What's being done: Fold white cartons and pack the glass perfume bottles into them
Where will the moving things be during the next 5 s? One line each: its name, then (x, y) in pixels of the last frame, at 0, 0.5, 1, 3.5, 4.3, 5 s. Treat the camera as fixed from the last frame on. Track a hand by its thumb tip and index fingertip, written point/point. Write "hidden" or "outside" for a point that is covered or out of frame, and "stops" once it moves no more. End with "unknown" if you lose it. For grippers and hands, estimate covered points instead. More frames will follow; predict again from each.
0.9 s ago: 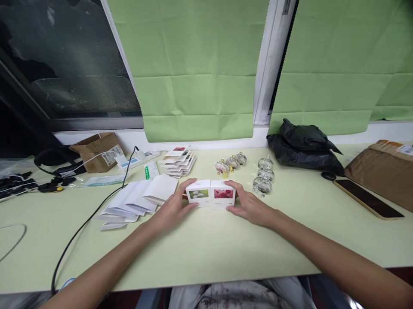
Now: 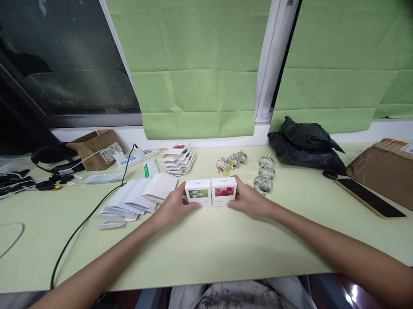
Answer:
white carton with red flower picture: (224, 192) (225, 184) (231, 131) (221, 146) stops
white carton with light green flower picture: (199, 193) (199, 183) (210, 133) (208, 144) stops
left hand: (200, 203)/(195, 187) (201, 193)/(197, 181) (214, 145)/(208, 134) (212, 146)/(209, 144) (187, 165)/(188, 168) (206, 194)/(206, 197)
right hand: (230, 203)/(227, 185) (229, 195)/(226, 176) (230, 143)/(230, 129) (224, 149)/(227, 141) (255, 166)/(250, 165) (234, 202)/(236, 207)

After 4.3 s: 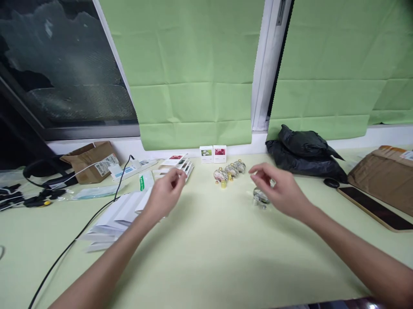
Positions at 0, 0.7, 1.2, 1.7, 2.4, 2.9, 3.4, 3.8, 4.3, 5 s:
white carton with red flower picture: (174, 160) (174, 160) (174, 160) (174, 160) (178, 158) (178, 158) (202, 162) (216, 205) (223, 210) (220, 211)
left hand: (184, 176)/(185, 179) (204, 206)/(205, 210) (199, 198)/(199, 200) (161, 179)/(151, 172) (184, 157)/(168, 155) (184, 158)/(169, 160) (205, 166)/(192, 161) (224, 216)/(211, 205) (215, 219)/(221, 206) (213, 229)/(221, 210)
right hand: (254, 178)/(249, 176) (234, 215)/(236, 221) (233, 215)/(234, 222) (233, 215)/(234, 222) (234, 216)/(233, 222) (234, 217)/(233, 222) (234, 215)/(232, 218) (233, 213)/(225, 203) (236, 207)/(228, 195) (235, 225)/(227, 201)

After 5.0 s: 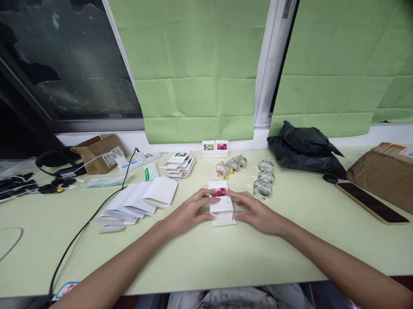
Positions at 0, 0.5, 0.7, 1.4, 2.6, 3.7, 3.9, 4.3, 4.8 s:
white carton with red flower picture: (221, 202) (222, 200) (222, 200) (222, 199) (220, 196) (220, 193) (222, 194) (221, 194) (218, 192)
left hand: (214, 218)/(222, 201) (216, 216)/(223, 202) (215, 216)/(222, 202) (217, 222)/(223, 204) (214, 214)/(221, 207) (218, 203)/(214, 190) (218, 205)/(216, 192) (218, 205)/(216, 194) (219, 206)/(210, 196)
right hand: (235, 215)/(227, 193) (234, 212)/(227, 205) (234, 212)/(228, 207) (236, 218)/(230, 213) (233, 211)/(223, 209) (233, 200)/(226, 187) (232, 202)/(227, 191) (232, 202)/(227, 193) (232, 202)/(234, 196)

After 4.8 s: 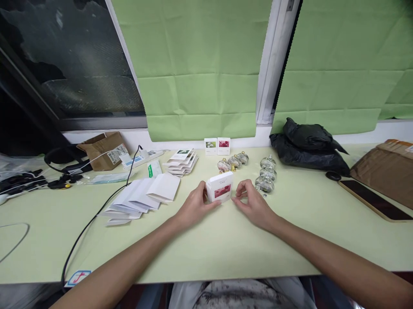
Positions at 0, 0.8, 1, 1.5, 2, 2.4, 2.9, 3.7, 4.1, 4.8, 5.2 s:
white carton with red flower picture: (220, 188) (222, 195) (223, 195) (223, 192) (224, 189) (223, 189) (213, 173) (208, 171) stops
white carton with dark green flower picture: (181, 154) (181, 154) (181, 154) (181, 154) (181, 154) (181, 154) (181, 154) (181, 154) (181, 154) (198, 158) (216, 162)
left hand: (221, 202)/(212, 192) (221, 214)/(211, 202) (220, 209)/(208, 202) (217, 202)/(208, 198) (219, 201)/(215, 193) (226, 212)/(220, 190) (209, 181)/(206, 170) (205, 186)/(201, 168) (183, 147)/(174, 137) unknown
right hand: (234, 198)/(236, 192) (230, 211)/(226, 197) (229, 214)/(226, 200) (230, 203)/(229, 195) (228, 206)/(233, 199) (227, 206)/(226, 193) (221, 180)/(223, 175) (218, 184)/(221, 178) (229, 201)/(228, 194) (230, 198)/(229, 191) (235, 189)/(233, 190)

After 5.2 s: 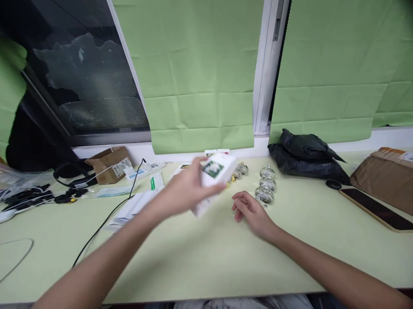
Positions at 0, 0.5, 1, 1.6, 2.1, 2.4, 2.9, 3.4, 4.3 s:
white carton with dark green flower picture: (212, 177) (222, 207) (229, 213) (230, 216) (228, 215) (226, 212) (223, 212) (223, 207) (223, 206)
left hand: (220, 183)/(206, 157) (231, 213)/(221, 191) (220, 206)/(223, 195) (218, 228)/(226, 204) (222, 231)/(227, 214) (220, 227)/(225, 212) (219, 244)/(221, 212) (220, 228)/(223, 212) (220, 224)/(224, 216)
right hand: (236, 200)/(234, 201) (236, 198)/(238, 197) (238, 199)/(240, 197) (240, 203)/(235, 197) (240, 232)/(231, 208) (239, 222)/(232, 211) (237, 240)/(234, 220) (237, 224)/(235, 226) (234, 218)/(232, 215)

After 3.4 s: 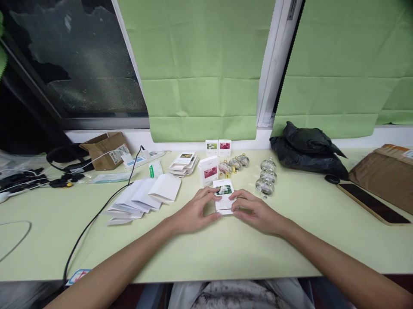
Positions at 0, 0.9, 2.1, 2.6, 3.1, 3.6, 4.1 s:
left hand: (220, 216)/(223, 201) (220, 213)/(224, 205) (221, 212)/(224, 206) (220, 208)/(223, 203) (220, 204)/(215, 185) (220, 202)/(221, 188) (220, 202)/(221, 191)
right hand: (238, 213)/(235, 214) (234, 207)/(232, 204) (233, 209)/(226, 199) (233, 207)/(228, 202) (234, 199)/(231, 190) (234, 203)/(231, 191) (233, 203)/(232, 196)

